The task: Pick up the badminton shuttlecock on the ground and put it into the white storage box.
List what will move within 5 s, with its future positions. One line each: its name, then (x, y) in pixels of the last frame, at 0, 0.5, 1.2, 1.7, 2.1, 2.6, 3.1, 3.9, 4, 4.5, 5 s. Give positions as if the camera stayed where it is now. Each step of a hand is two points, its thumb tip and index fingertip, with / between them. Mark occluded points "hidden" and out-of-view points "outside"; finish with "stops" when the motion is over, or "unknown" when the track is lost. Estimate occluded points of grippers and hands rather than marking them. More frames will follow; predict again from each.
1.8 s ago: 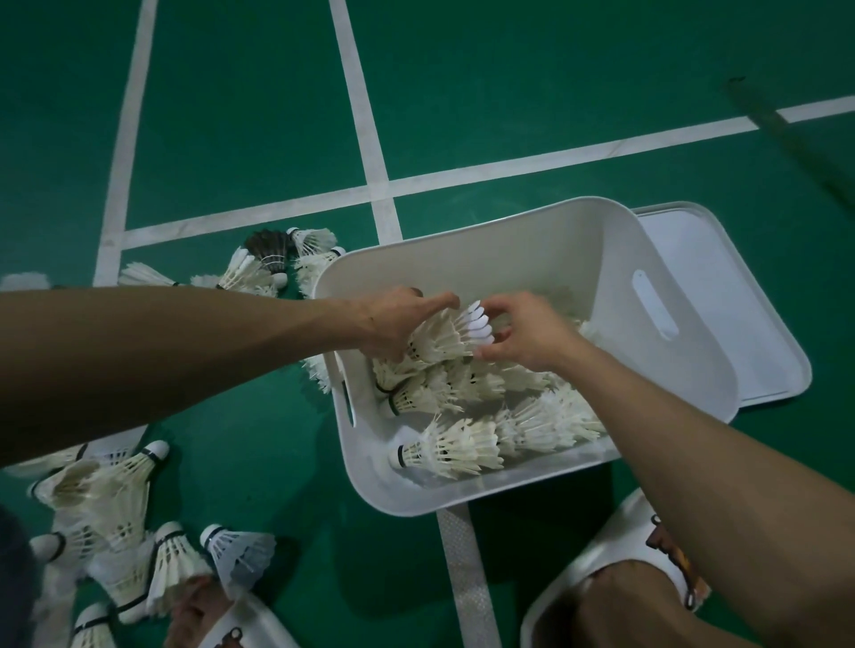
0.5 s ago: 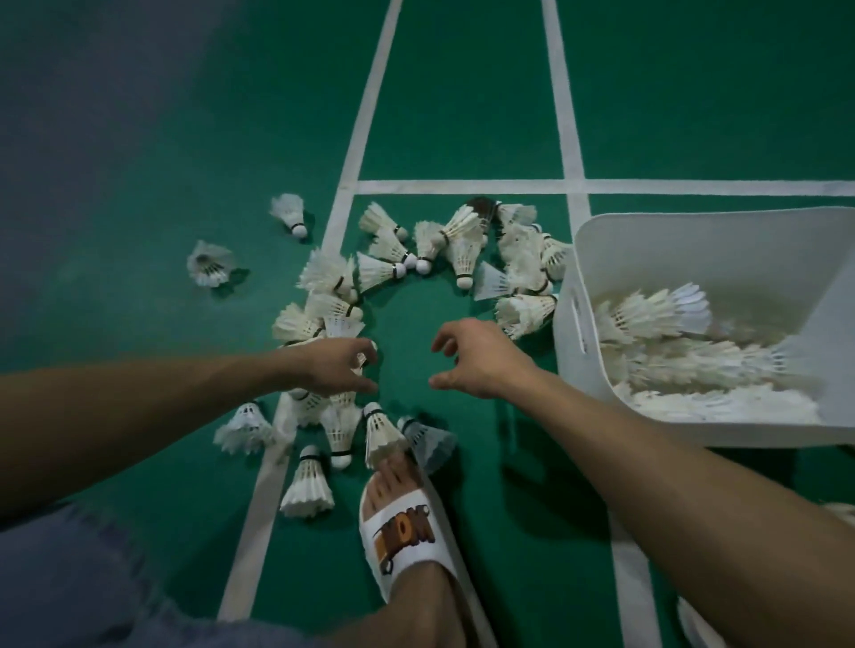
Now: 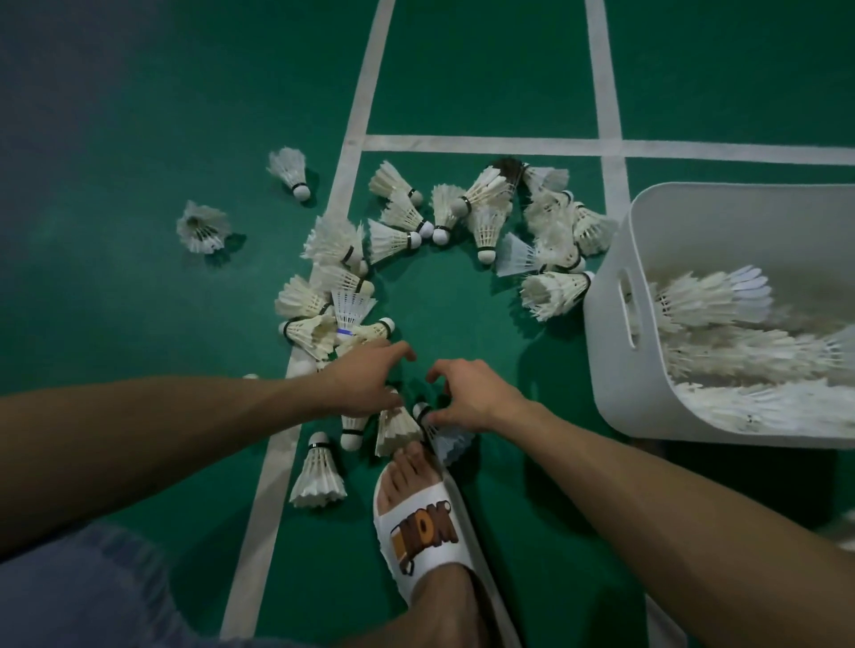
bluish-white shuttlecock: (448, 438) (448, 438) (448, 438) (448, 438) (448, 447) (470, 381) (478, 380) (629, 188) (698, 159) outside (773, 299)
cream feather shuttlecock with black band: (367, 335) (367, 335) (375, 343) (376, 343) (374, 340) (386, 313) (421, 329) (504, 134) (578, 90) (782, 215) (735, 262)
cream feather shuttlecock with wide skirt: (395, 428) (395, 428) (393, 422) (393, 425) (396, 424) (427, 351) (443, 375) (521, 198) (592, 160) (789, 274) (732, 317)
slim white feather shuttlecock: (363, 369) (363, 369) (367, 372) (368, 376) (368, 376) (389, 362) (414, 389) (481, 218) (542, 187) (739, 280) (697, 303)
left hand: (406, 400)/(412, 355) (365, 405)/(387, 341) (387, 390)/(385, 351) (372, 382)/(385, 352) (375, 377)/(384, 347) (422, 334)/(402, 319) (432, 372)/(432, 338) (485, 188)/(503, 152) (550, 148)/(577, 107) (761, 251)/(782, 227) (713, 294)/(734, 279)
right hand: (422, 418)/(428, 374) (391, 421)/(396, 368) (376, 433)/(386, 396) (370, 441)/(377, 403) (393, 444)/(385, 402) (435, 362)/(433, 336) (451, 357)/(456, 342) (598, 194)/(610, 141) (668, 182)/(686, 124) (854, 246)/outside (757, 320)/(753, 281)

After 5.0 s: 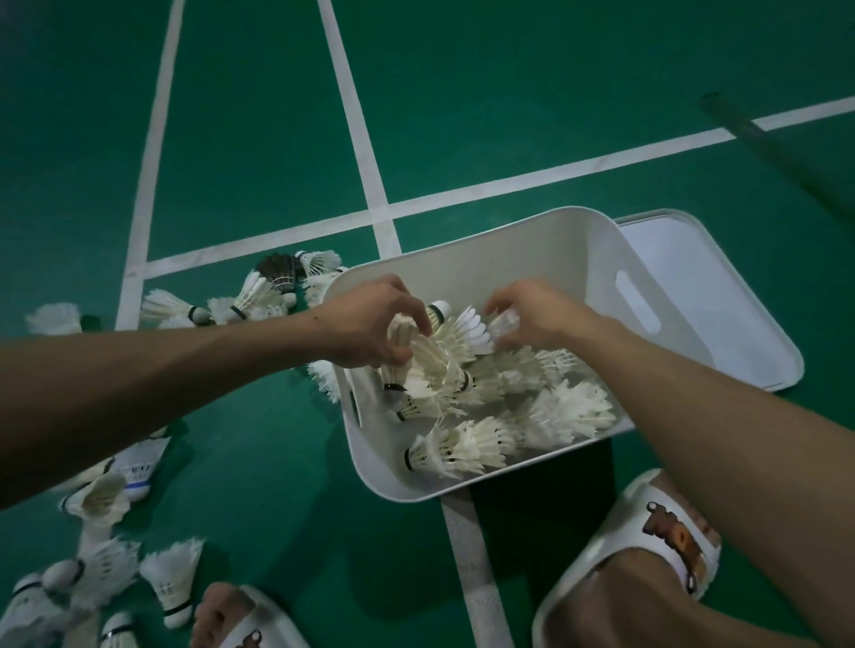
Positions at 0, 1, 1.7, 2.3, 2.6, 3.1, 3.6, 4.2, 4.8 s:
cream feather shuttlecock with black band: (434, 315) (429, 306) (500, 313) (550, 296) (545, 305) (526, 303) (504, 325) (497, 315) (497, 315)
cream feather shuttlecock with wide skirt: (438, 367) (438, 354) (486, 364) (450, 386) (434, 403) (438, 392) (436, 392) (451, 373) (506, 332)
slim white feather shuttlecock: (397, 369) (395, 365) (441, 371) (410, 388) (397, 398) (400, 388) (398, 387) (406, 375) (475, 327)
left hand: (415, 353)/(435, 331) (417, 342)/(435, 320) (465, 345)/(489, 327) (429, 358)/(464, 345) (414, 378)/(458, 357) (421, 368)/(461, 340) (418, 368)/(460, 338) (426, 353)/(451, 337) (495, 316)/(503, 295)
right hand: (492, 349)/(484, 313) (497, 338)/(489, 295) (489, 337)/(464, 275) (543, 312)/(540, 258) (537, 300)/(535, 259) (525, 308)/(527, 270) (509, 328)/(510, 304) (528, 304)/(530, 289) (529, 369)/(506, 294)

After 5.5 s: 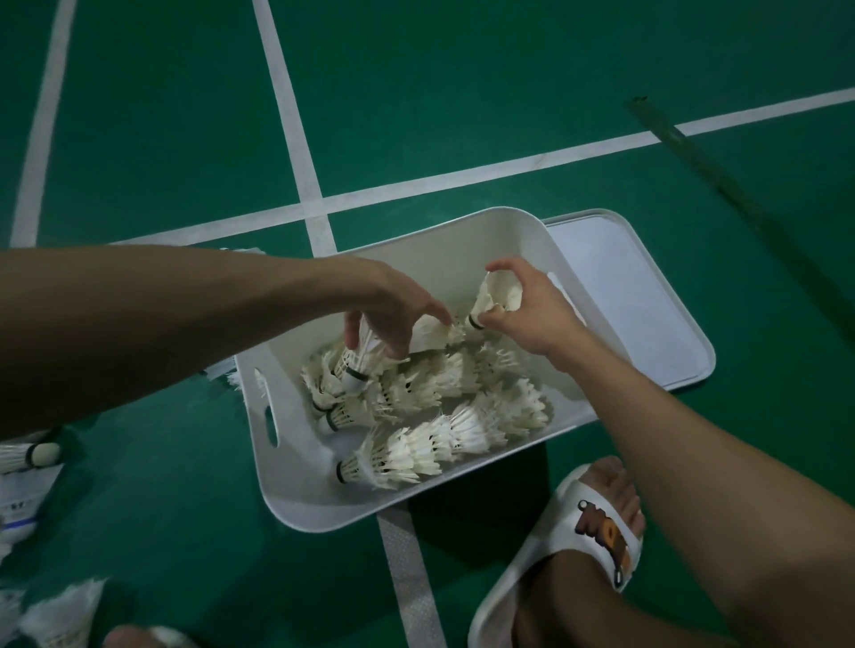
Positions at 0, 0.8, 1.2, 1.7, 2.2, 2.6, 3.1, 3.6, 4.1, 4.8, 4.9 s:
cream feather shuttlecock with wide skirt: (494, 298) (452, 307) (450, 302) (449, 306) stops
slim white feather shuttlecock: (359, 362) (354, 351) (348, 345) (446, 310) (499, 302) (504, 295) (502, 280) (485, 296) (476, 297) stops
left hand: (396, 351)/(455, 312) (384, 340)/(432, 300) (380, 328)/(396, 305) (452, 314)/(480, 296) (427, 352)/(476, 284) (438, 343)/(486, 284) (397, 322)/(465, 283) (411, 336)/(453, 279) (326, 374)/(400, 313) (342, 358)/(406, 313) (340, 366)/(408, 316)
right hand: (478, 314)/(485, 265) (443, 320)/(461, 291) (447, 311)/(470, 276) (461, 333)/(459, 245) (487, 321)/(477, 258) (496, 314)/(489, 262) (496, 293)/(509, 246) (471, 310)/(492, 276) (464, 318)/(477, 264) (459, 320)/(472, 257) (464, 314)/(480, 251)

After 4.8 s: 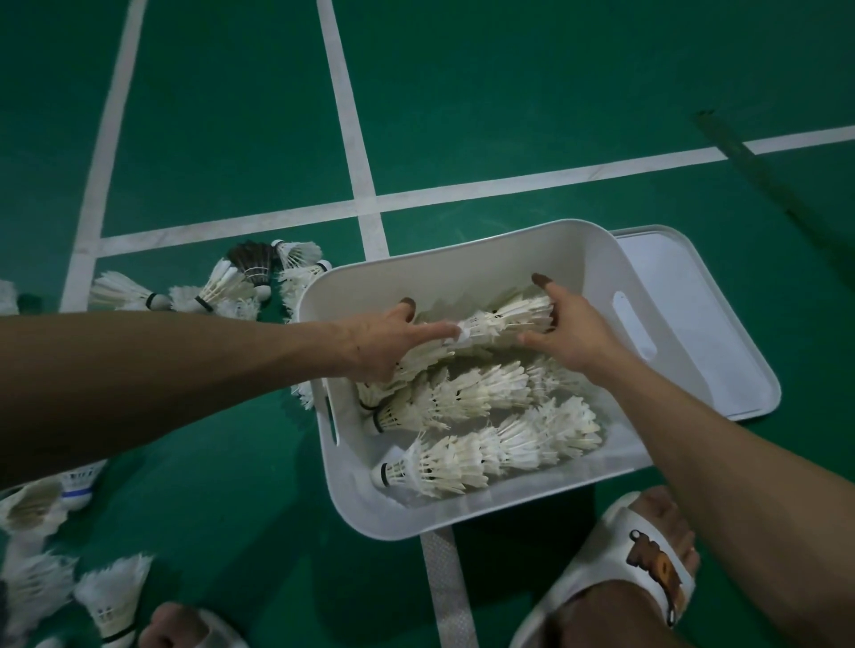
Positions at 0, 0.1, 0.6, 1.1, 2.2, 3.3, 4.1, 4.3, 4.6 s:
pale blue plastic shuttlecock: (273, 346) (273, 346) (273, 346) (273, 346) (273, 346) (279, 332) (213, 366) (190, 405) (156, 398)
off-white feather shuttlecock: hidden hidden hidden (247, 317) (247, 317) hidden (173, 393) (136, 429) (106, 431)
ragged white feather shuttlecock: hidden hidden (308, 379) (308, 379) (308, 379) (298, 374) (283, 379) (257, 396) (227, 384)
left hand: (394, 360)/(463, 320) (391, 368)/(464, 324) (416, 353)/(442, 306) (183, 345)/(176, 310) (271, 361)/(255, 311) (271, 345)/(269, 304) (189, 364)/(185, 370) (164, 396)/(147, 403) (135, 391)/(120, 399)
right hand: (516, 331)/(533, 268) (521, 326)/(541, 262) (512, 298)/(525, 259) (214, 317)/(223, 273) (294, 378)/(281, 326) (278, 381)/(282, 325) (299, 353)/(280, 347) (280, 364)/(250, 343) (255, 341)/(209, 328)

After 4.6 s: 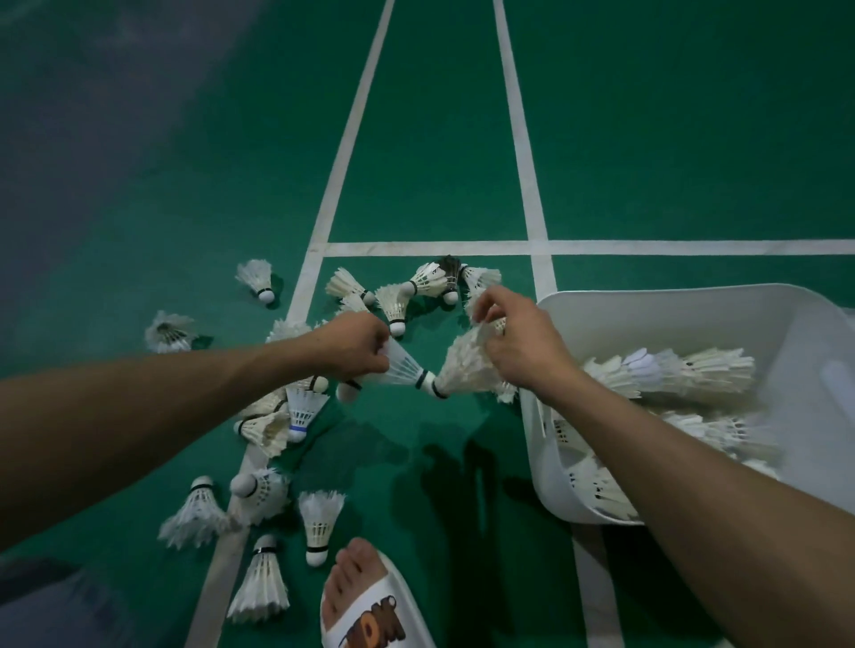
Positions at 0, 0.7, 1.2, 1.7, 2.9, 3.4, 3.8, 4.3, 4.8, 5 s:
pale blue plastic shuttlecock: (402, 366) (487, 335) (534, 312) (688, 379) (668, 394) (667, 390) (641, 419) (593, 434) (634, 412) (630, 402)
off-white feather shuttlecock: (351, 383) (462, 384) (509, 363) (613, 375) (641, 358) (633, 355) (601, 382) (553, 414) (580, 401) (583, 400)
ragged white feather shuttlecock: (465, 366) (518, 349) (574, 324) (782, 368) (802, 366) (741, 355) (732, 356) (733, 356) (742, 361) (745, 364)
left hand: (388, 357)/(381, 360) (479, 344)/(475, 354) (537, 314)/(530, 325) (689, 354)/(662, 361) (700, 378)/(691, 371) (690, 370)/(683, 365) (659, 381)/(640, 382) (601, 405)/(591, 406) (640, 384)/(622, 393) (648, 381)/(631, 386)
right hand: (497, 337)/(473, 319) (553, 338)/(554, 311) (568, 316)/(571, 321) (786, 350)/(809, 300) (800, 372)/(836, 328) (753, 366)/(777, 326) (738, 370)/(746, 337) (726, 374)/(745, 345) (688, 383)/(704, 331) (645, 429)/(640, 354)

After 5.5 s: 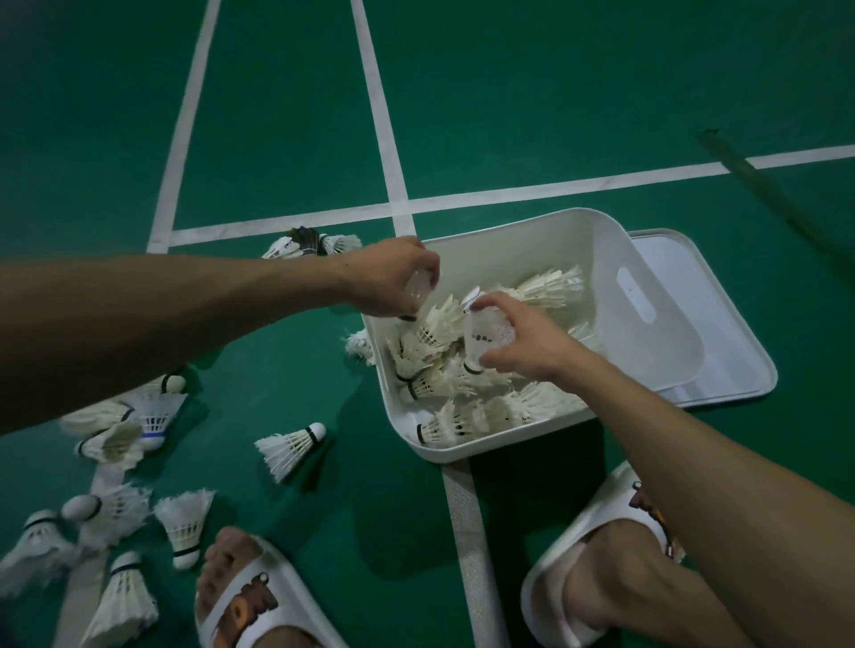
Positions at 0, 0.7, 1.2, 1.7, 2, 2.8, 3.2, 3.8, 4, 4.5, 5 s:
pale blue plastic shuttlecock: (486, 337) (435, 382) (424, 393) (424, 393) (424, 393) (424, 393) (424, 393) hidden hidden hidden hidden
off-white feather shuttlecock: (415, 293) (405, 302) (414, 317) (447, 349) (454, 370) (445, 377) (440, 378) hidden hidden hidden hidden
white feather shuttlecock with black band: (184, 525) (184, 525) (184, 525) (184, 525) (184, 525) (184, 525) (184, 525) (184, 525) (184, 525) (179, 530) (154, 519)
left hand: (422, 306)/(435, 285) (409, 304)/(428, 285) (418, 320)/(428, 302) (448, 350)/(452, 330) (422, 346)/(425, 328) (415, 331)/(413, 326) (401, 310)/(403, 302) (194, 482)/(196, 454) (177, 526)/(189, 467) (178, 525)/(175, 508) (145, 517)/(147, 509)
right hand: (484, 359)/(469, 305) (423, 402)/(447, 355) (431, 384)/(444, 359) (444, 360)/(452, 297) (446, 392)/(443, 338) (446, 403)/(446, 351) (445, 382)/(447, 341) (251, 446)/(253, 409) (277, 457)/(278, 413) (293, 460)/(278, 428) (291, 457)/(279, 423)

